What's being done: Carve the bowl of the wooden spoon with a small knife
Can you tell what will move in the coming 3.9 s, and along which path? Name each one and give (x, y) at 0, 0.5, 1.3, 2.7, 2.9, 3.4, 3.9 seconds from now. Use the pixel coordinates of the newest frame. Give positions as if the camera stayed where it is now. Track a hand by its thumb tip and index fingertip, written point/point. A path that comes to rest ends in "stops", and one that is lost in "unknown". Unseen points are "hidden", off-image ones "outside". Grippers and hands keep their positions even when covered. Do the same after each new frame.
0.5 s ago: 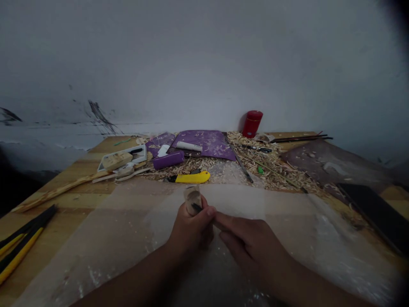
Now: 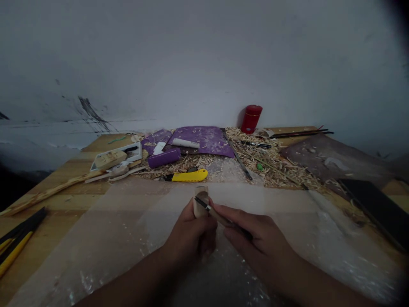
wooden spoon: (201, 213) (201, 213) (203, 216) (209, 240) (207, 210) (185, 198) (189, 200)
small wooden-handled carving knife: (222, 219) (221, 219) (218, 218) (239, 193) (239, 192) (250, 189) (250, 197)
left hand: (215, 220)/(210, 209) (215, 219)/(211, 209) (217, 225)/(213, 213) (218, 218)/(233, 214) (173, 198)/(219, 196) (196, 196)/(207, 200) (195, 200)/(209, 208)
right hand: (229, 232)/(214, 205) (229, 231)/(214, 205) (226, 230)/(213, 210) (232, 212)/(230, 207) (234, 201)/(235, 207) (244, 211)/(239, 194) (246, 228)/(235, 201)

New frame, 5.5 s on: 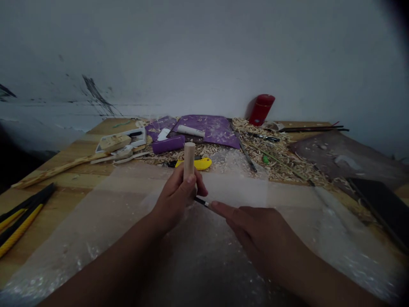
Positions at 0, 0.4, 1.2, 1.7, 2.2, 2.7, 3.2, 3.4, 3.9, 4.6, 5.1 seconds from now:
wooden spoon: (189, 173) (193, 178) (191, 177) (183, 173) (192, 178) (188, 176) (188, 175) (185, 174) (181, 174) (167, 182) (159, 192)
small wooden-handled carving knife: (219, 210) (220, 212) (217, 212) (216, 209) (217, 215) (215, 211) (212, 210) (215, 207) (218, 209) (217, 204) (217, 202)
left hand: (194, 175)/(200, 179) (200, 183)/(205, 181) (197, 172)/(200, 179) (191, 169)/(193, 173) (201, 178)/(201, 181) (197, 172)/(200, 178) (195, 171)/(198, 178) (194, 169)/(197, 175) (187, 166)/(193, 173) (191, 185)/(176, 182) (190, 195)/(169, 196)

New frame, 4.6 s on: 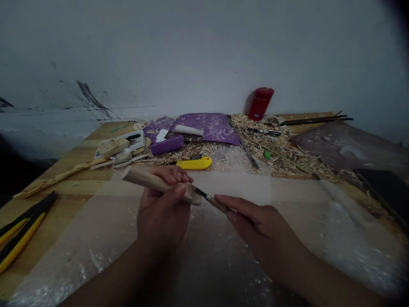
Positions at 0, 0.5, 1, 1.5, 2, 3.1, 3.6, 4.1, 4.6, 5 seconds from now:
wooden spoon: (163, 186) (155, 198) (154, 197) (158, 193) (161, 191) (157, 196) (160, 208) (162, 204) stops
left hand: (189, 188)/(172, 186) (188, 198)/(166, 201) (184, 204)/(161, 201) (177, 209)/(155, 195) (173, 209)/(156, 193) (184, 205)/(161, 202) (190, 214)/(166, 212) (188, 219)/(168, 209) stops
right hand: (230, 213)/(213, 198) (231, 212)/(214, 195) (230, 214)/(213, 195) (232, 216)/(214, 194) (234, 214)/(215, 194) (239, 215)/(218, 197) (235, 218)/(214, 198) (233, 218)/(214, 198) (232, 216)/(214, 197) (232, 212)/(214, 196)

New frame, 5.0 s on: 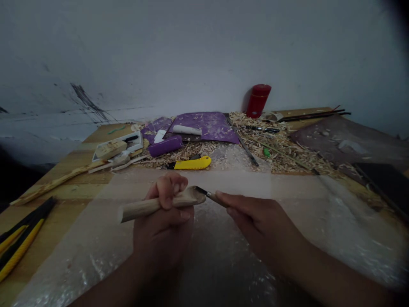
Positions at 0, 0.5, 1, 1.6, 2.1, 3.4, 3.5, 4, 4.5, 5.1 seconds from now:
wooden spoon: (163, 204) (163, 202) (166, 196) (166, 196) (164, 203) (168, 200) (167, 200) (168, 199) (195, 183) (179, 176)
small wooden-handled carving knife: (219, 200) (218, 203) (222, 200) (222, 203) (220, 202) (225, 200) (224, 202) (224, 201) (232, 187) (241, 165)
left hand: (186, 219)/(166, 209) (184, 220)/(165, 209) (182, 215)/(163, 199) (182, 215)/(163, 200) (192, 214)/(169, 209) (184, 221)/(164, 207) (185, 220)/(165, 206) (192, 216)/(169, 207) (205, 184)/(209, 188) (192, 175)/(192, 171)
right hand: (233, 211)/(214, 196) (232, 212)/(213, 197) (234, 213)/(216, 198) (239, 214)/(219, 199) (237, 215)/(217, 197) (244, 209)/(223, 197) (244, 211)/(223, 199) (239, 211)/(222, 196) (242, 194)/(229, 185) (242, 175)/(240, 168)

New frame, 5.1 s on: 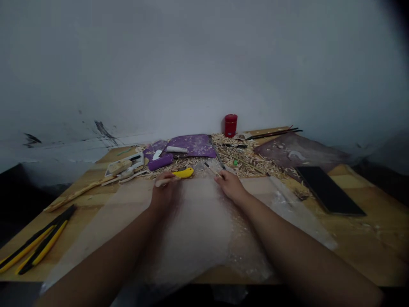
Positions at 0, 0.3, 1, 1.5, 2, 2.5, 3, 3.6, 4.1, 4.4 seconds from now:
wooden spoon: (167, 181) (168, 180) (179, 184) (183, 185) (180, 180) stops
small wooden-handled carving knife: (214, 173) (211, 176) (201, 186) (197, 189) (197, 187) (196, 197) (196, 200) (193, 198) (197, 198) (197, 197)
left hand: (176, 180)/(177, 178) (179, 182)/(176, 176) (177, 171)/(180, 171) (179, 172)/(183, 173) (179, 176)/(188, 184) (182, 175)/(184, 184) stops

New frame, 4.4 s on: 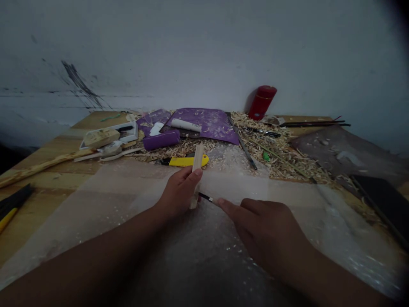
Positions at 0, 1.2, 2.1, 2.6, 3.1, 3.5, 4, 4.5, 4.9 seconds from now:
left hand: (202, 169)/(201, 182) (203, 172)/(201, 184) (202, 171)/(201, 184) (198, 168)/(198, 184) (199, 167)/(200, 187) (200, 168)/(200, 187) (204, 169)/(202, 185) (194, 165)/(196, 182) (200, 169)/(200, 189)

